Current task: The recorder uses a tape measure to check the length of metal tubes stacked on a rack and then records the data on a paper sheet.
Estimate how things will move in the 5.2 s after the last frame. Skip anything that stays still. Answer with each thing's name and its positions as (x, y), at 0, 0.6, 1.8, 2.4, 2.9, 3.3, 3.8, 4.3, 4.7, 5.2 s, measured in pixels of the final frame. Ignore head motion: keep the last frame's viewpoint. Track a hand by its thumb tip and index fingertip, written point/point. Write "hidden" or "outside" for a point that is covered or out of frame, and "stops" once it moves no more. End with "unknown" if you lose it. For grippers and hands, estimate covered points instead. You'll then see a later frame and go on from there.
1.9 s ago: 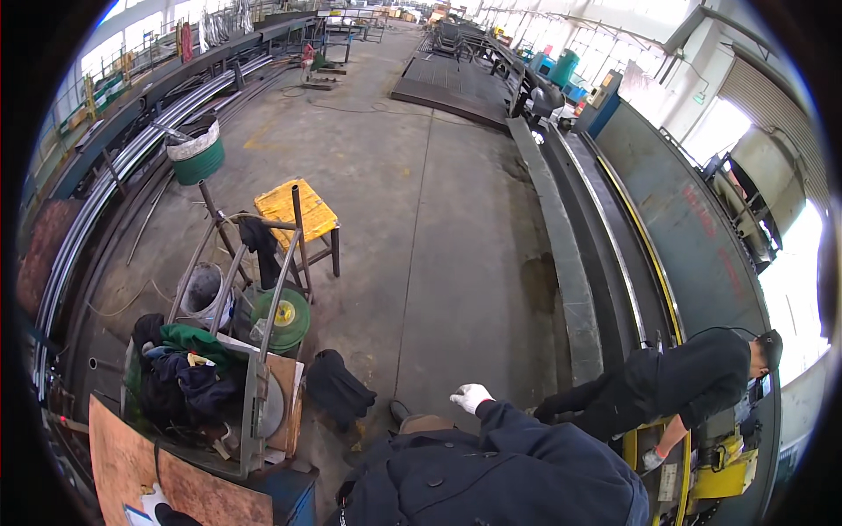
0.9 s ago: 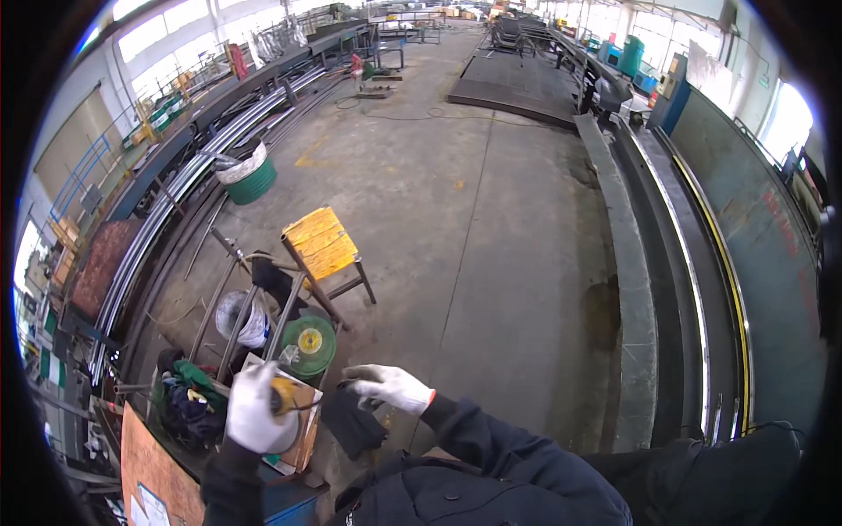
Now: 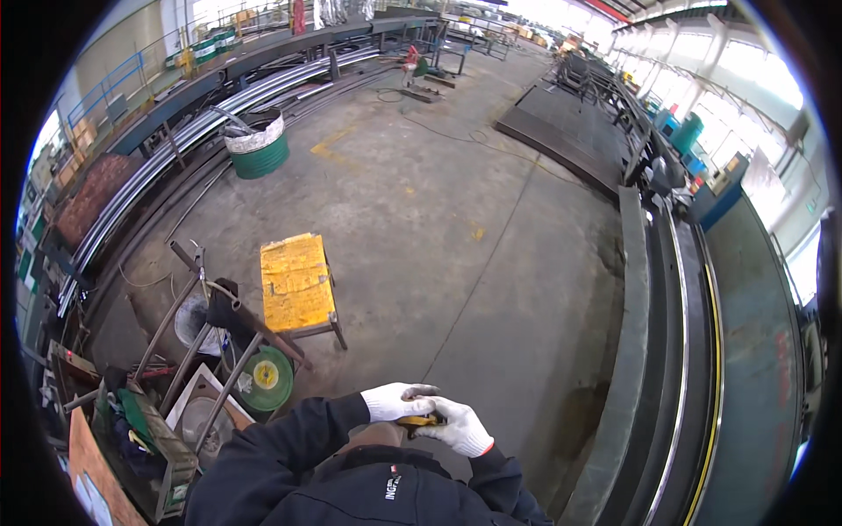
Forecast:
yellow tape measure: (418, 419) (432, 251) (313, 162) (288, 156) (238, 171) (199, 181) (152, 204) (109, 224) (97, 226) (85, 226)
left hand: (430, 406)/(436, 393) (445, 252)/(433, 247) (322, 169)/(318, 178) (288, 150)/(289, 155) (231, 168)/(233, 172) (194, 180)/(197, 185) (148, 204)/(149, 207) (107, 222)/(109, 224) (96, 226)/(98, 229) (87, 226)/(88, 228)
right hand: (418, 431)/(421, 401) (444, 251)/(438, 247) (418, 80)/(418, 81) (332, 71)/(328, 78) (262, 114)/(263, 118) (221, 136)/(220, 139) (168, 150)/(169, 152) (151, 160)/(151, 162) (132, 174)/(131, 178) (125, 174)/(125, 177)

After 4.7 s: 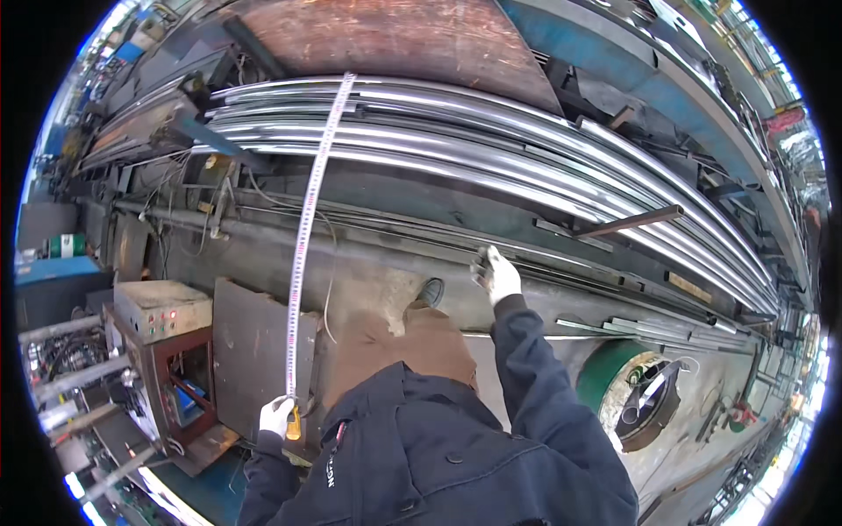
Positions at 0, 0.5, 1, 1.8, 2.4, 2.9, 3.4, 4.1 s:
yellow tape measure: (293, 422) (249, 346) (230, 262) hidden hidden hidden hidden hidden
left hand: (291, 401)/(293, 398) (257, 325)/(261, 325) (241, 251)/(243, 256) (247, 219)/(249, 225) (267, 198)/(269, 204) (246, 214)/(246, 217) (253, 194)/(251, 200) (237, 205)/(244, 199)
right hand: (493, 248)/(483, 251) (485, 160)/(477, 160) (476, 130)/(473, 131) (478, 121)/(468, 122) (478, 111)/(470, 122) (461, 141)/(454, 153) (465, 153)/(461, 161) (468, 146)/(461, 165)

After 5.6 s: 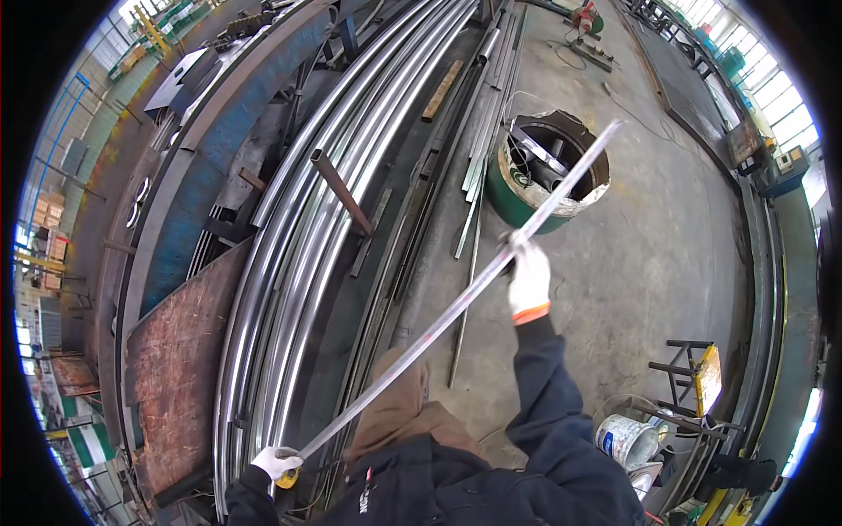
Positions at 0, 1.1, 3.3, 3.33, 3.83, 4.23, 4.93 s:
yellow tape measure: (287, 475) (351, 247) outside outside outside outside outside
left hand: (300, 461)/(300, 459) (352, 222)/(356, 227) outside outside outside outside outside
right hand: (519, 238)/(504, 243) (507, 123)/(500, 129) (547, 74)/(545, 79) (548, 70)/(548, 76) (547, 38)/(545, 43) (548, 32)/(547, 36) (547, 29)/(546, 33)

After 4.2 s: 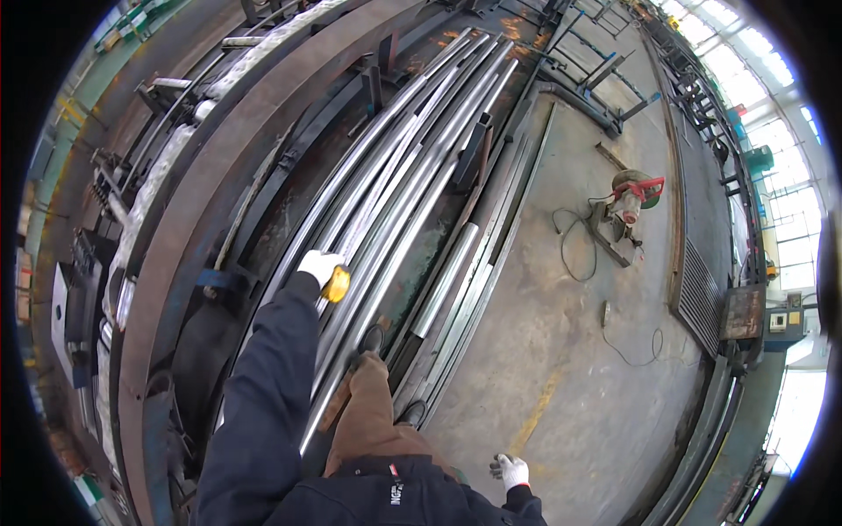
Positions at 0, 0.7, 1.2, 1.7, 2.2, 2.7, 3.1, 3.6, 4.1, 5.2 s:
yellow tape measure: (337, 284) (406, 160) (408, 164) (396, 179) (381, 208) (310, 322) (279, 459) outside outside outside
left hand: (341, 258)/(340, 263) (408, 141)/(403, 147) (408, 145)/(404, 152) (398, 159)/(392, 165) (383, 189)/(377, 195) (314, 297)/(315, 304) (273, 435)/(271, 436) outside/(268, 524) outside unknown
right hand: (502, 457)/(495, 458) (477, 509)/(474, 504) (478, 503)/(478, 498) (487, 493)/(487, 490) (494, 483)/(491, 482) (504, 446)/(498, 449) (519, 411)/(516, 412) (498, 389)/(500, 391) (473, 405)/(476, 405) (342, 498)/(346, 492)

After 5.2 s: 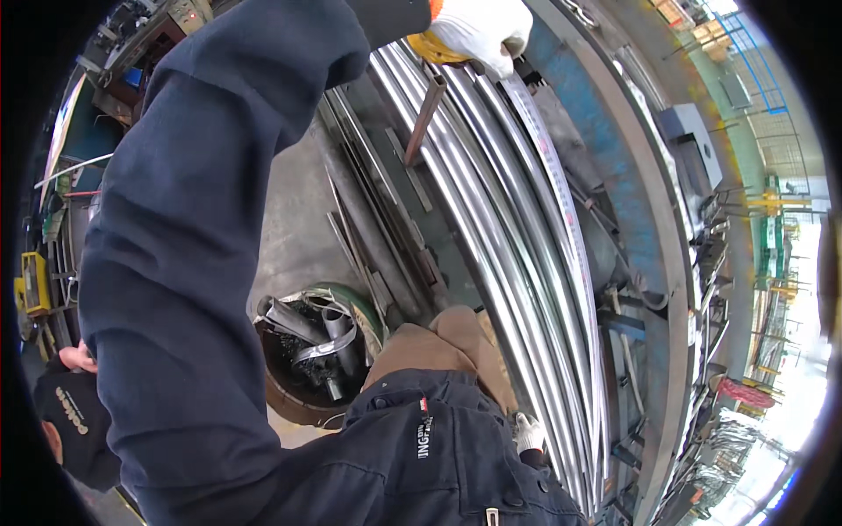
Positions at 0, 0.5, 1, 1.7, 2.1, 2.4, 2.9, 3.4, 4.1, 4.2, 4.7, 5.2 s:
yellow tape measure: (441, 47) outside outside outside outside hidden hidden outside outside outside outside outside
left hand: (504, 71)/(479, 51) outside outside outside outside unknown
right hand: (519, 414)/(516, 415) (516, 330)/(508, 332) (491, 302)/(484, 304) (370, 187)/(368, 191) (323, 142)/(322, 148) (302, 106)/(300, 110) (278, 69)/(276, 73) (250, 23)/(248, 29) (241, 4)/(240, 8) outside/(244, 3) outside outside

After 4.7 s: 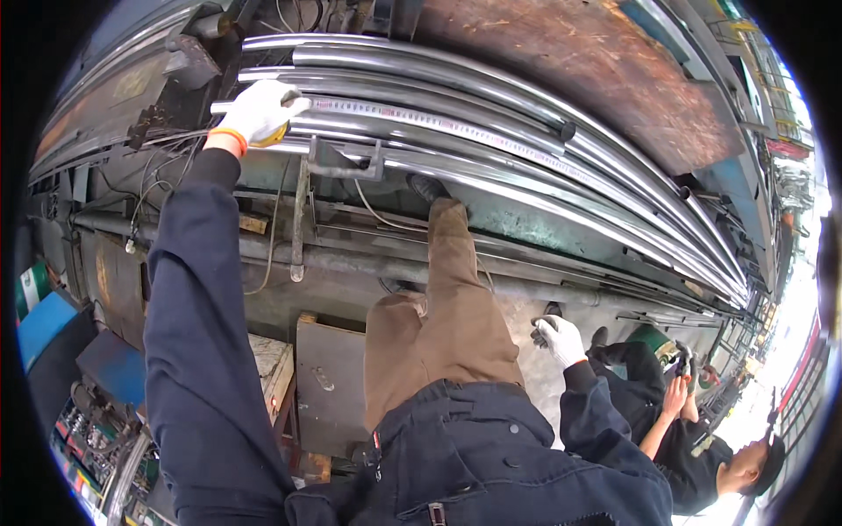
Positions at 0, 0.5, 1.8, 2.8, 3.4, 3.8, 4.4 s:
yellow tape measure: (270, 133) (296, 154) (309, 168) stops
left hand: (308, 103)/(295, 99) (322, 132)/(312, 131) (328, 149)/(320, 150) stops
right hand: (542, 322)/(535, 322) (526, 182)/(526, 177) (489, 178)/(489, 172) stops

